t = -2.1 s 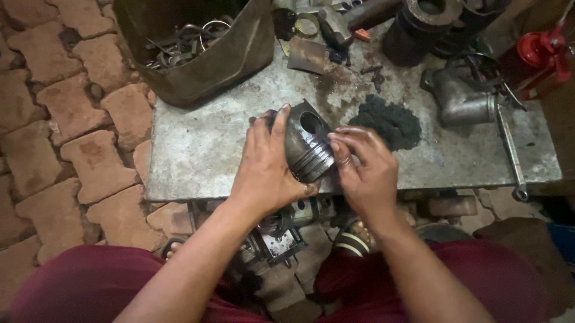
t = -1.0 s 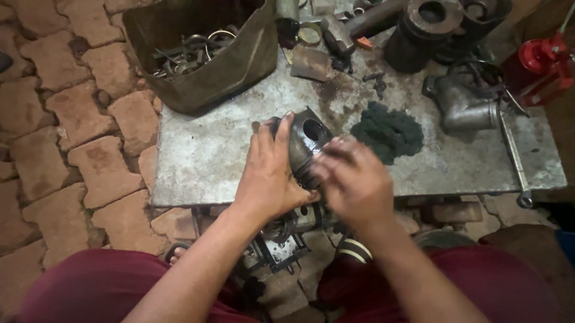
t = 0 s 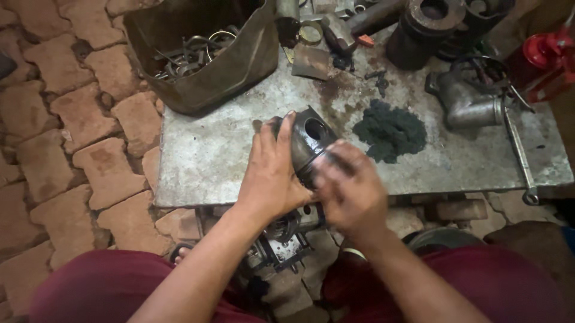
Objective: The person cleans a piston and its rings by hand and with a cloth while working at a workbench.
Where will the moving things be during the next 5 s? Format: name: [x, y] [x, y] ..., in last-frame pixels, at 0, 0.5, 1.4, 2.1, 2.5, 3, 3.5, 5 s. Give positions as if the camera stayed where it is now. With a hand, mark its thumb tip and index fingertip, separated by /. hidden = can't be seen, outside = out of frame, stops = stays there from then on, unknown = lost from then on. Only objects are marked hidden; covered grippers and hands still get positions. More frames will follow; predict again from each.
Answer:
dark metal piston: [311, 145] [312, 143] [311, 140] [312, 140] [312, 142] [303, 146] [303, 146] [300, 140]
small dark sandpaper piece: [332, 161] [351, 158] [331, 155] hidden hidden [347, 159] [318, 168] [328, 157]
left hand: [327, 188]/[288, 108] [319, 193]/[287, 110] [324, 182]/[289, 106] [318, 192]/[285, 110] [320, 188]/[288, 103] [326, 188]/[271, 104] [310, 170]/[281, 105] [314, 187]/[268, 110]
right hand: [325, 168]/[323, 153] [336, 151]/[334, 142] [319, 166]/[318, 155] [338, 152]/[332, 142] [339, 153]/[336, 139] [338, 152]/[333, 140] [313, 180]/[308, 166] [325, 170]/[320, 154]

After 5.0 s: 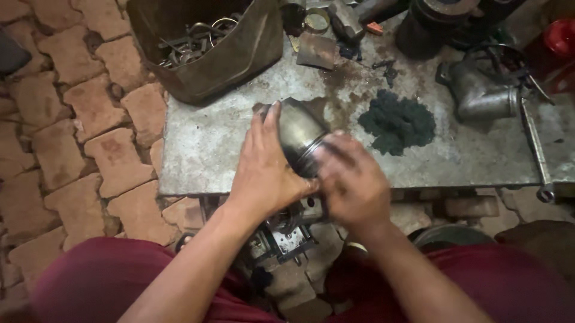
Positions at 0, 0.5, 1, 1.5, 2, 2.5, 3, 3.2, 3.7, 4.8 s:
small dark sandpaper piece: [328, 154] [307, 166] [343, 153] [316, 165] [319, 161] [321, 156] [348, 154] [329, 155] [346, 158] [323, 169]
left hand: [315, 185]/[270, 108] [306, 175]/[267, 110] [317, 189]/[270, 109] [315, 182]/[279, 104] [325, 183]/[275, 102] [308, 176]/[278, 103] [323, 185]/[280, 103] [320, 174]/[283, 98] [327, 189]/[276, 109] [323, 183]/[280, 110]
right hand: [324, 167]/[319, 151] [304, 184]/[300, 166] [338, 146]/[332, 131] [314, 176]/[311, 161] [333, 150]/[328, 142] [314, 168]/[312, 157] [330, 147]/[328, 139] [317, 165]/[316, 151] [329, 151]/[327, 139] [316, 178]/[314, 166]

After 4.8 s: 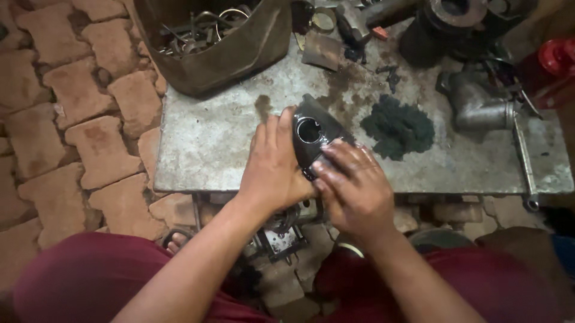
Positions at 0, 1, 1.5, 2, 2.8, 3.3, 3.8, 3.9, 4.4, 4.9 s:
dark metal piston: [315, 138] [308, 150] [312, 150] [308, 148] [306, 144] [305, 143] [315, 149] [316, 150] [323, 153] [328, 157]
small dark sandpaper piece: [331, 163] [363, 147] [366, 143] [346, 152] [344, 154] [342, 151] [350, 162] [351, 153] [353, 137] [355, 136]
left hand: [326, 178]/[287, 101] [311, 175]/[266, 113] [310, 184]/[279, 129] [316, 186]/[289, 120] [314, 176]/[286, 117] [312, 178]/[284, 115] [314, 187]/[299, 119] [311, 193]/[302, 122] [311, 194]/[311, 126] [318, 193]/[319, 126]
right hand: [323, 172]/[321, 159] [372, 134]/[365, 129] [376, 130]/[381, 123] [334, 151]/[342, 134] [332, 160]/[352, 134] [332, 154]/[356, 133] [335, 153]/[348, 137] [338, 144]/[353, 128] [343, 144]/[353, 129] [347, 140]/[356, 123]

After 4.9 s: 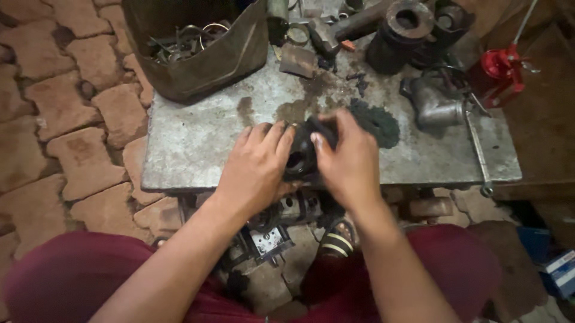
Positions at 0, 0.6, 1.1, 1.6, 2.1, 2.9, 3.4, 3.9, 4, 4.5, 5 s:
dark metal piston: [301, 153] [299, 156] [294, 163] [298, 163] [296, 166] [295, 159] [296, 158] [294, 159] [296, 160] stops
small dark sandpaper piece: [323, 133] [329, 165] [326, 165] [328, 173] [323, 176] [318, 150] [321, 145] [321, 155] [320, 180] [323, 180] [326, 165]
left hand: [295, 188]/[291, 125] [294, 190]/[293, 127] [294, 195]/[280, 132] [294, 194]/[278, 141] [286, 200]/[289, 139] [279, 192]/[287, 133] [276, 187]/[289, 132] [273, 187]/[287, 132] [273, 191]/[287, 133] [276, 187]/[291, 133] [276, 169]/[291, 134]
right hand: [316, 137]/[323, 122] [319, 148]/[331, 135] [322, 161]/[333, 149] [319, 172]/[329, 161] [316, 171]/[327, 161] [312, 152]/[321, 138] [314, 156]/[324, 142] [315, 154]/[326, 139] [311, 165]/[325, 154] [313, 169]/[326, 160] [314, 160]/[328, 148]

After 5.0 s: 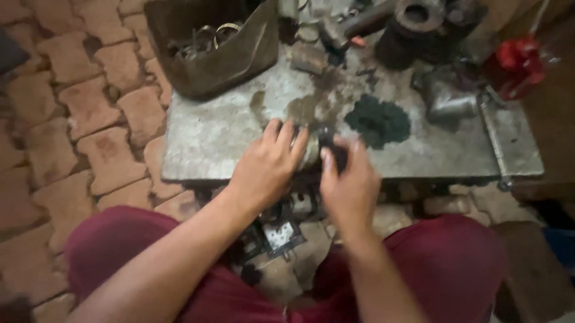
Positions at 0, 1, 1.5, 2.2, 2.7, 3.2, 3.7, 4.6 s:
dark metal piston: [309, 150] [312, 147] [311, 146] [311, 144] [306, 143] [296, 150] [298, 155] [302, 158]
small dark sandpaper piece: [335, 154] [343, 169] [340, 153] [358, 148] [337, 146] [328, 154] [329, 151] [323, 154]
left hand: [287, 160]/[301, 126] [296, 184]/[304, 122] [298, 184]/[303, 124] [295, 184]/[301, 123] [281, 168]/[302, 116] [267, 170]/[299, 121] [268, 168]/[305, 126] [283, 146]/[308, 126]
right hand: [323, 149]/[337, 138] [333, 166]/[348, 156] [330, 154]/[343, 146] [344, 153]/[369, 135] [350, 153]/[341, 138] [343, 156]/[323, 140] [341, 154]/[324, 139] [340, 157]/[317, 144]

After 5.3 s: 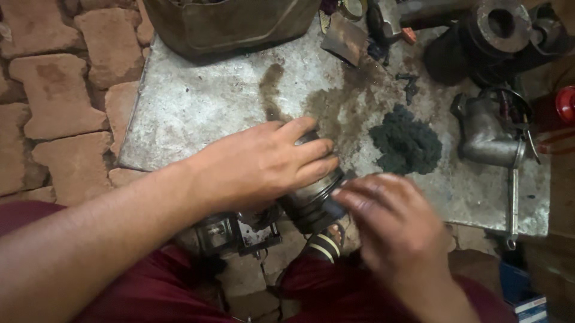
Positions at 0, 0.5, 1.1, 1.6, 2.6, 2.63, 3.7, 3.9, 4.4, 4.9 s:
small dark sandpaper piece: [333, 207] [355, 182] [343, 192] [330, 206] [323, 220] [318, 225] [341, 204] [348, 199] [349, 199] [352, 184]
right hand: [355, 203]/[343, 188] [363, 190]/[345, 167] [357, 201]/[342, 183] [354, 208]/[339, 195] [350, 212]/[337, 201] [349, 210]/[338, 200] [361, 214]/[345, 194] [364, 202]/[346, 184] [370, 200]/[359, 189] [370, 196]/[362, 181]

